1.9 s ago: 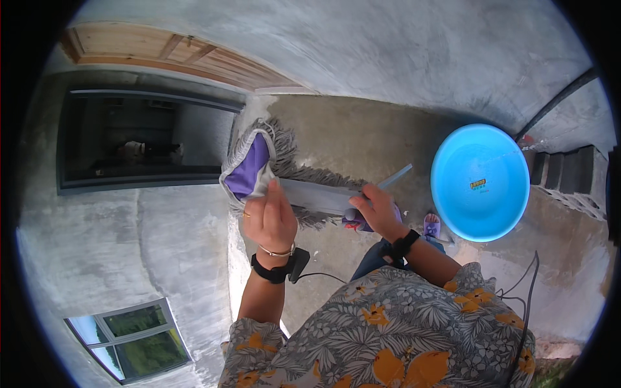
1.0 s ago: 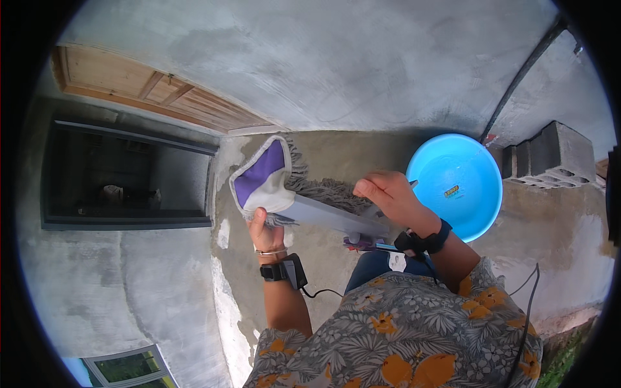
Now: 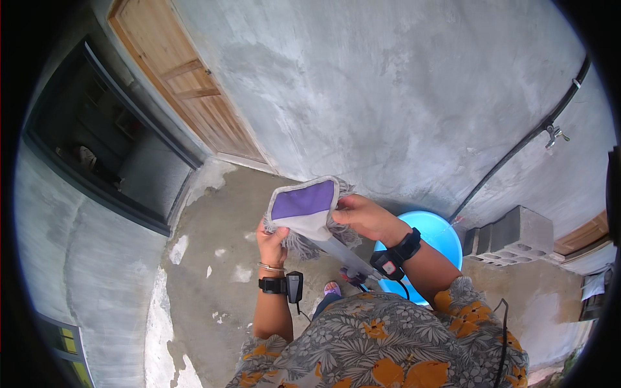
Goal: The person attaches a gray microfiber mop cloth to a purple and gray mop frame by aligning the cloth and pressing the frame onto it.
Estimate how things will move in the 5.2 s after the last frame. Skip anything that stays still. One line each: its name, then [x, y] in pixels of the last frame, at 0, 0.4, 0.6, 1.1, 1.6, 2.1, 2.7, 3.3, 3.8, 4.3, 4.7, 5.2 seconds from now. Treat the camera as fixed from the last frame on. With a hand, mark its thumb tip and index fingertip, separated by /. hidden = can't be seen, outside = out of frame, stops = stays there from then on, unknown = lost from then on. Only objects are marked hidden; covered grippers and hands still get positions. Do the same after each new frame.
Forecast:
gray fringed mop cloth with purple ends: [309, 213] [311, 211] [308, 216] [307, 215] [282, 228] [277, 225] [277, 225] [300, 254] [311, 226] [307, 228] [316, 229] [314, 212]
purple and gray mop frame with handle: [344, 254] [345, 244] [341, 242] [345, 238] [328, 256] [322, 254] [314, 251] [356, 248] [351, 259] [350, 254] [356, 259] [338, 244]
left hand: [288, 229]/[281, 213] [322, 243]/[306, 220] [325, 249]/[309, 225] [310, 241]/[299, 225] [284, 261]/[274, 232] unknown
right hand: [331, 219]/[320, 208] [320, 191]/[335, 183] [323, 197]/[340, 193] [329, 197]/[341, 184] [320, 214]/[316, 225] [309, 213]/[301, 198] [314, 217]/[314, 208] [319, 242]/[319, 220] [353, 236]/[353, 237] [347, 236]/[347, 232] [354, 234]/[349, 232] [331, 241]/[345, 238]

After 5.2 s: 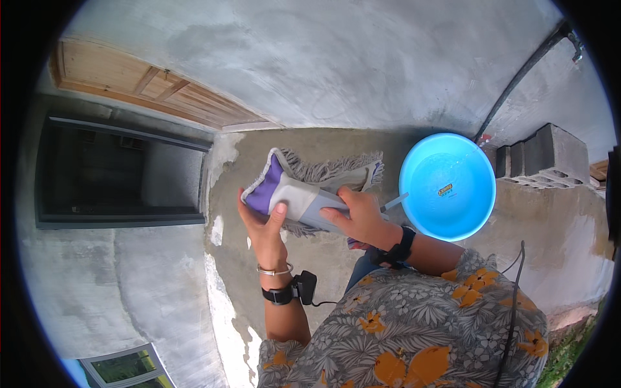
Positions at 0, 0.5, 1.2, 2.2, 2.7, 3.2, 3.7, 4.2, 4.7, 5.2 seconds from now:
gray fringed mop cloth with purple ends: [296, 184] [299, 202] [292, 214] [295, 224] [297, 233] [286, 241] [284, 258] [277, 258] [273, 261] [290, 273]
purple and gray mop frame with handle: [332, 213] [348, 228] [349, 233] [347, 237] [356, 248] [336, 258] [338, 268] [329, 266] [329, 263] [354, 267]
left hand: [282, 208]/[246, 187] [310, 232]/[267, 200] [297, 246]/[261, 215] [325, 251]/[315, 231] [283, 260]/[294, 248] [255, 279]/[273, 256] [263, 296]/[282, 268] [271, 294]/[281, 271] [267, 299]/[272, 278] [289, 285]/[287, 271]
right hand: [324, 211]/[342, 201] [335, 216]/[344, 198] [339, 215]/[338, 201] [335, 218]/[335, 205] [406, 192]/[409, 198] [379, 215]/[377, 220] [372, 195]/[353, 207] [338, 201]/[328, 217] [323, 212]/[316, 229] [325, 213]/[318, 230]

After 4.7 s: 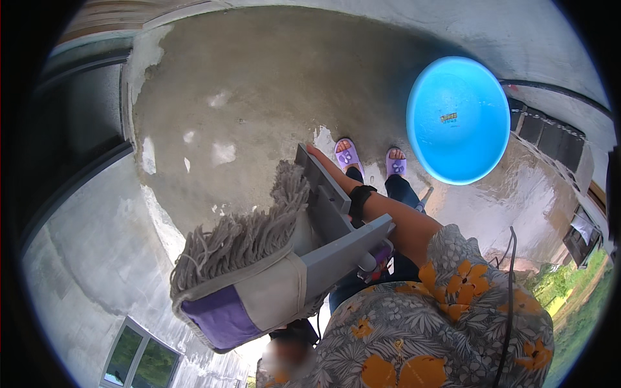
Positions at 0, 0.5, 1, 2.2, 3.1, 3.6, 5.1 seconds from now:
gray fringed mop cloth with purple ends: [250, 262] [277, 267] [283, 235] [220, 260] [240, 257] [236, 280] [211, 187]
purple and gray mop frame with handle: [340, 247] [361, 233] [369, 231] [360, 268] [340, 265] [320, 291] [324, 279]
left hand: [265, 329]/[263, 302] [283, 288]/[272, 265] [222, 200]/[214, 192] [112, 282]/[94, 259] [134, 192]/[150, 195] [186, 205]/[199, 219] [186, 202]/[223, 194]
right hand: [310, 145]/[293, 165] [312, 145]/[299, 168] [299, 151]/[282, 171] [288, 207]/[259, 240] [285, 242]/[260, 253] [289, 269]/[260, 258] [301, 243]/[270, 219]

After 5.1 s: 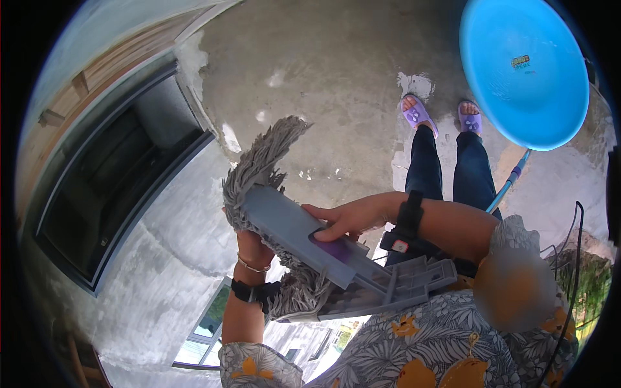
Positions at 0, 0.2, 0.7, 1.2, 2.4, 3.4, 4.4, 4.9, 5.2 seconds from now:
gray fringed mop cloth with purple ends: [250, 189] [239, 201] [252, 188] [283, 184] [256, 178] [240, 178] [267, 167] [255, 177] [231, 179]
purple and gray mop frame with handle: [344, 267] [346, 271] [341, 277] [345, 271] [350, 269] [352, 261] [347, 247] [343, 266] [337, 263]
left hand: [230, 206]/[263, 191] [235, 197]/[258, 185] [271, 210]/[282, 205] [262, 216]/[271, 204] [208, 201]/[224, 192] [228, 220]/[192, 213] [254, 179]/[245, 174] [206, 174]/[223, 162] [179, 186]/[192, 170]
right hand: [316, 238]/[306, 207] [317, 250]/[299, 220] [314, 256]/[290, 224] [318, 247]/[297, 214] [326, 240]/[298, 211] [330, 228]/[304, 202] [336, 226]/[319, 196] [324, 243]/[295, 218] [324, 237]/[291, 215]

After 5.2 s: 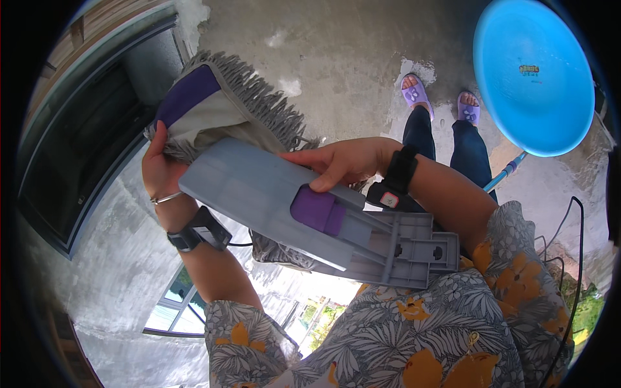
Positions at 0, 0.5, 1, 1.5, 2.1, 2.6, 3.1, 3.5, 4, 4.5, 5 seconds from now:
gray fringed mop cloth with purple ends: [218, 121] [193, 126] [199, 103] [236, 105] [221, 101] [242, 95] [252, 90] [251, 84] [280, 88] [272, 99] [289, 97]
purple and gray mop frame with handle: [325, 221] [322, 211] [326, 205] [321, 209] [324, 205] [336, 207] [345, 209] [343, 208] [354, 207] [354, 213] [356, 220]
left hand: [161, 123]/[178, 108] [153, 119]/[152, 111] [146, 146]/[153, 126] [239, 152]/[232, 135] [250, 153]/[226, 136] [268, 151]/[242, 133] [276, 153]/[249, 133] [273, 152]/[247, 129] [288, 157]/[258, 132] [294, 160]/[261, 135] [291, 166]/[258, 139]
right hand: [315, 189]/[279, 165] [316, 184]/[282, 161] [312, 176]/[279, 153] [311, 177]/[290, 152] [243, 117]/[231, 117] [258, 109]/[252, 111] [297, 107]/[272, 103] [293, 90]/[275, 78] [325, 97]/[316, 84] [314, 106]/[317, 102] [321, 119]/[322, 110]

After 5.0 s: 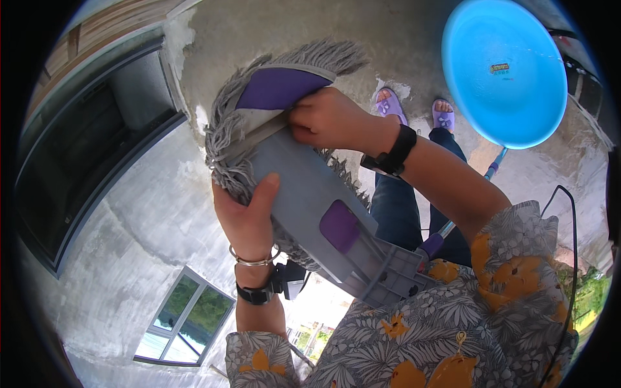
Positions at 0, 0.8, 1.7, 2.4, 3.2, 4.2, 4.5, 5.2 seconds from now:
gray fringed mop cloth with purple ends: [267, 112] [267, 124] [312, 158] [291, 98] [303, 93] [256, 114] [250, 127] [397, 120]
purple and gray mop frame with handle: [338, 228] [339, 236] [366, 244] [370, 185] [368, 172] [316, 141] [291, 134] [409, 124]
left hand: [271, 177]/[238, 152] [277, 188]/[257, 168] [345, 240]/[321, 207] [321, 167]/[304, 143] [327, 168]/[315, 145] [239, 164]/[236, 161] [235, 162]/[233, 147] [306, 202]/[308, 197]
right hand: [298, 133]/[299, 124] [295, 133]/[295, 125] [381, 179]/[358, 152] [415, 231]/[391, 166] [364, 170]/[352, 146] [452, 170]/[467, 171] [459, 198]/[473, 192] [495, 167]/[497, 165]

